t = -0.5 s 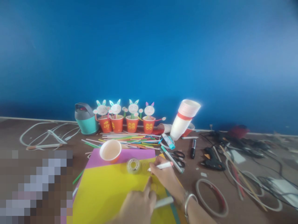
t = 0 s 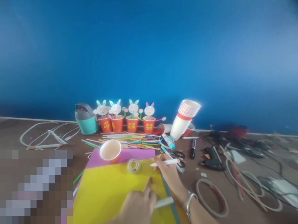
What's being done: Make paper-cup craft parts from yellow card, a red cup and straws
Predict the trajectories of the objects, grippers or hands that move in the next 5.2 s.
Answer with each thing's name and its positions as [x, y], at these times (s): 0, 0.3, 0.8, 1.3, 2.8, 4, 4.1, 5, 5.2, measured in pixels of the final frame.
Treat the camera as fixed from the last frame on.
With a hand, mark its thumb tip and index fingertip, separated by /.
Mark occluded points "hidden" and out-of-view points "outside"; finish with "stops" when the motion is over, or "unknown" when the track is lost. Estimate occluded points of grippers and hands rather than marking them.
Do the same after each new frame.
right hand: [154, 158]/[159, 166] [154, 163]/[159, 168] [153, 163]/[157, 169] [153, 164]/[159, 169] [153, 163]/[158, 168] [156, 160]/[162, 166] [155, 162]/[161, 167] [154, 165]/[160, 169] [154, 164]/[160, 168]

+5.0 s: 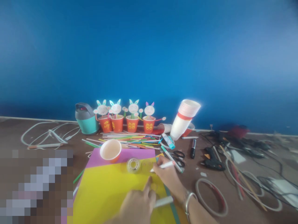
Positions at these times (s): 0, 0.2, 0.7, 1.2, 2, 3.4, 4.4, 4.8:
white marker with orange end: [163, 166] [162, 166] [169, 166] [167, 166] [166, 167] [166, 166] [170, 167] [161, 169]
left hand: [148, 208]/[153, 199] [148, 208]/[153, 199] [147, 208]/[154, 199] [145, 209]/[154, 190] stops
right hand: [154, 164]/[160, 168] [154, 164]/[159, 168] [158, 162]/[164, 168] [157, 163]/[162, 169] [157, 163]/[162, 170] [157, 163]/[162, 169] [159, 160]/[165, 168] [152, 165]/[157, 171]

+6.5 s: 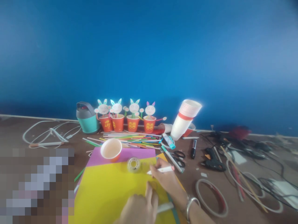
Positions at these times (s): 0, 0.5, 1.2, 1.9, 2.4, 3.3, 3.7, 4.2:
white marker with orange end: [161, 170] [161, 169] [162, 168] [160, 169] [166, 165] [163, 166] [171, 162] [173, 161]

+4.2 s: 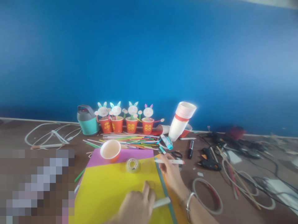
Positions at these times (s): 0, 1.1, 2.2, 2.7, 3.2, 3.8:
white marker with orange end: [169, 161] [165, 164] [157, 167] [157, 168] [172, 160] [163, 175]
white marker with purple ends: [159, 203] [158, 202] [159, 203] [159, 203] [141, 175] [137, 167]
left hand: [146, 205]/[151, 193] [147, 205]/[151, 193] [147, 204]/[150, 194] [148, 205]/[150, 194] [138, 183]/[145, 170] [135, 180]/[140, 160]
right hand: [161, 155]/[165, 165] [157, 161]/[161, 167] [149, 163]/[154, 169] [147, 164]/[153, 169] [166, 154]/[170, 166] [157, 168]/[158, 177]

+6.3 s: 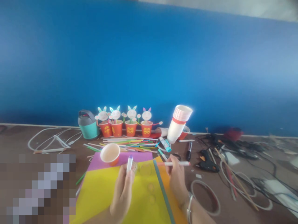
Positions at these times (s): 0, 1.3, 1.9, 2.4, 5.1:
white marker with orange end: [177, 164] [161, 178] [171, 170] hidden [176, 177]
white marker with purple ends: [129, 167] [149, 172] [171, 165] hidden [172, 177]
yellow card sheet: [119, 197] [119, 197] [119, 197] [119, 197] [110, 145]
left hand: [130, 171]/[133, 176] [146, 178]/[150, 181] [139, 181]/[145, 170] [128, 177]/[136, 158] [123, 166]/[125, 165]
right hand: [171, 156]/[171, 167] [151, 169]/[150, 174] [163, 156]/[164, 161] [160, 167]/[156, 168] [179, 165]/[170, 158]

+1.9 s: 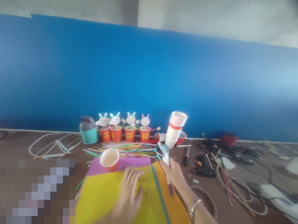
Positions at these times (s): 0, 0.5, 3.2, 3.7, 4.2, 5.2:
white marker with orange end: [168, 174] hidden [173, 181] [173, 181] hidden hidden
white marker with purple ends: [168, 169] hidden [169, 181] [169, 181] hidden hidden
yellow card sheet: [118, 201] [118, 201] [110, 150] [105, 151] [113, 151] [117, 152]
black-handled scissors: [171, 164] [171, 164] [167, 161] [171, 167] [167, 172] [158, 182]
left hand: [137, 186]/[143, 175] [126, 182]/[134, 163] [121, 170]/[123, 170] [117, 168]/[120, 165] [119, 169]/[122, 168] [119, 168]/[120, 164]
right hand: [160, 161]/[161, 166] [157, 171]/[154, 173] [176, 169]/[167, 163] [168, 168]/[166, 167] unknown

